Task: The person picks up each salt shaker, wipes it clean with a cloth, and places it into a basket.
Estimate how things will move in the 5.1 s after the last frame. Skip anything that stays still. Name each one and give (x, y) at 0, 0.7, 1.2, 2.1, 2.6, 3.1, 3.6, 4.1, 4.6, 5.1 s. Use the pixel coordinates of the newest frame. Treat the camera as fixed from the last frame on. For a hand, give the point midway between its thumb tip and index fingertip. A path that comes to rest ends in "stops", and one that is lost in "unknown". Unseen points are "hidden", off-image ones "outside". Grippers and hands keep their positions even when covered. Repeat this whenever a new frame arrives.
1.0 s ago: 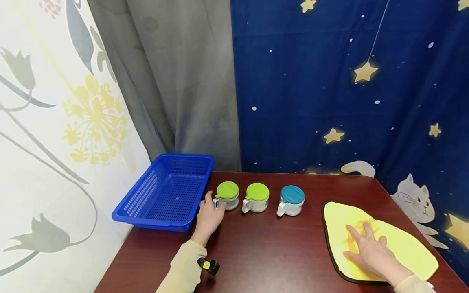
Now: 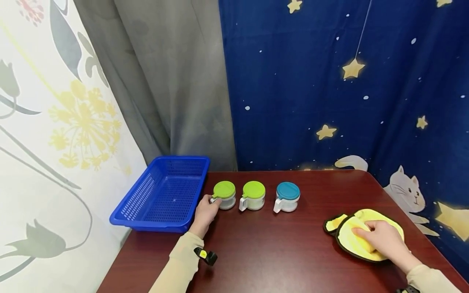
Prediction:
green-lidded salt shaker: (224, 195) (224, 195) (224, 198) (228, 203) (230, 205) (234, 208) (245, 207) (245, 202) (248, 206) (247, 207)
yellow cleaning cloth: (365, 234) (359, 238) (363, 239) (356, 238) (339, 228) (323, 220) (293, 215) (263, 224) (265, 232) (263, 235)
left hand: (214, 199) (214, 200) (217, 198) (217, 202) (218, 203) (222, 207) (232, 206) (240, 209) stops
right hand: (357, 234) (359, 229) (355, 234) (345, 236) (337, 227) (316, 219) (286, 219) (255, 227) (257, 232) (256, 236)

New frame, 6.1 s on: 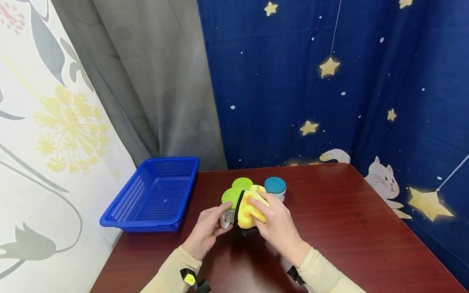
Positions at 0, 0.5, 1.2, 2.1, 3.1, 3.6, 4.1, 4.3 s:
green-lidded salt shaker: (231, 203) (235, 205) (235, 208) (230, 207) (236, 209) (236, 212) (239, 216) (239, 216)
yellow cleaning cloth: (251, 208) (251, 221) (255, 217) (250, 207) (254, 224) (259, 211) (260, 210) (260, 218)
left hand: (227, 208) (226, 206) (224, 209) (217, 214) (223, 212) (222, 215) stops
right hand: (246, 210) (249, 219) (251, 214) (247, 206) (252, 217) (254, 206) (255, 203) (252, 210)

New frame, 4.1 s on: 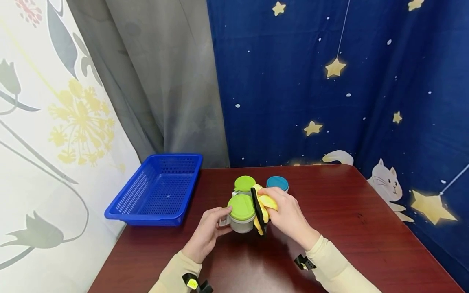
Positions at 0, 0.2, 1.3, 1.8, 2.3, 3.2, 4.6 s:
green-lidded salt shaker: (241, 212) (241, 213) (243, 214) (245, 220) (247, 221) (250, 229) (247, 222)
yellow cleaning cloth: (262, 208) (262, 215) (263, 215) (264, 209) (266, 224) (263, 207) (267, 217)
left hand: (226, 214) (227, 212) (227, 211) (230, 213) (232, 211) (236, 221) (233, 213)
right hand: (257, 200) (254, 207) (257, 207) (253, 202) (255, 216) (257, 207) (256, 215)

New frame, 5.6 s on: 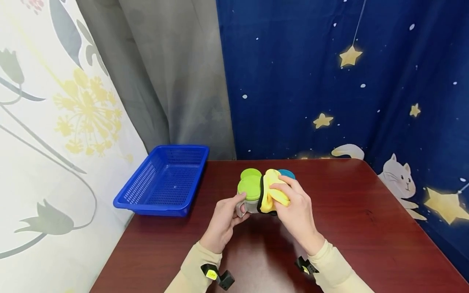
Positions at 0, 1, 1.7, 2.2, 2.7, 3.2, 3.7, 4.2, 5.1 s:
green-lidded salt shaker: (251, 195) (243, 201) (250, 203) (246, 201) (258, 202) (251, 201) (249, 208) (253, 206) (253, 213)
yellow cleaning cloth: (272, 192) (257, 201) (267, 194) (263, 198) (281, 180) (266, 190) (258, 199) (266, 191) (256, 202)
left hand: (240, 201) (242, 210) (244, 212) (245, 215) (245, 215) (241, 214) (243, 217) stops
right hand: (267, 194) (258, 200) (266, 192) (259, 197) (278, 186) (259, 197) (253, 201) (260, 192) (247, 203)

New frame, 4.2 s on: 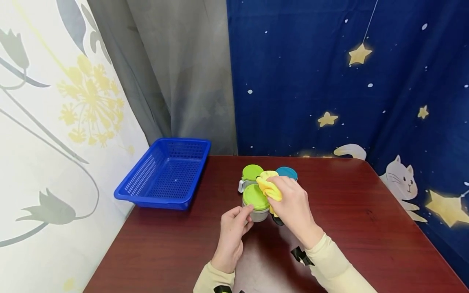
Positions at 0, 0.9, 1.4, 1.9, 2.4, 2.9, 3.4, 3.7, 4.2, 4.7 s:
green-lidded salt shaker: (256, 203) (256, 209) (258, 203) (258, 202) (258, 206) (258, 210) (263, 207) (261, 206) (258, 215) (263, 215)
yellow cleaning cloth: (270, 188) (259, 198) (265, 183) (269, 182) (262, 191) (258, 194) (268, 185) (267, 185) (254, 199) (259, 190)
right hand: (264, 189) (251, 199) (259, 186) (262, 183) (254, 192) (250, 192) (259, 182) (258, 185) (245, 200) (251, 190)

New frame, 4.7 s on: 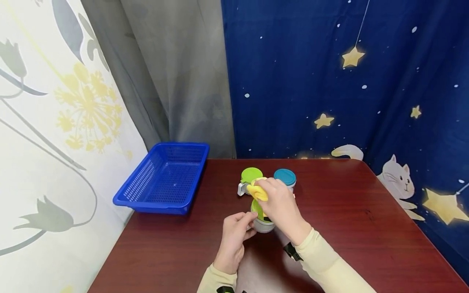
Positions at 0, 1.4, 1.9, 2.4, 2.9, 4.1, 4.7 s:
green-lidded salt shaker: (262, 217) (239, 174) (206, 147) (178, 142) (171, 150) hidden (165, 161)
yellow cleaning cloth: (258, 192) (292, 197) (298, 197) (297, 199) (298, 201) stops
left hand: (251, 221) (219, 175) (190, 146) (159, 141) (156, 148) unknown
right hand: (250, 192) (285, 184) (292, 184) (291, 187) (292, 188) (294, 189) (295, 191)

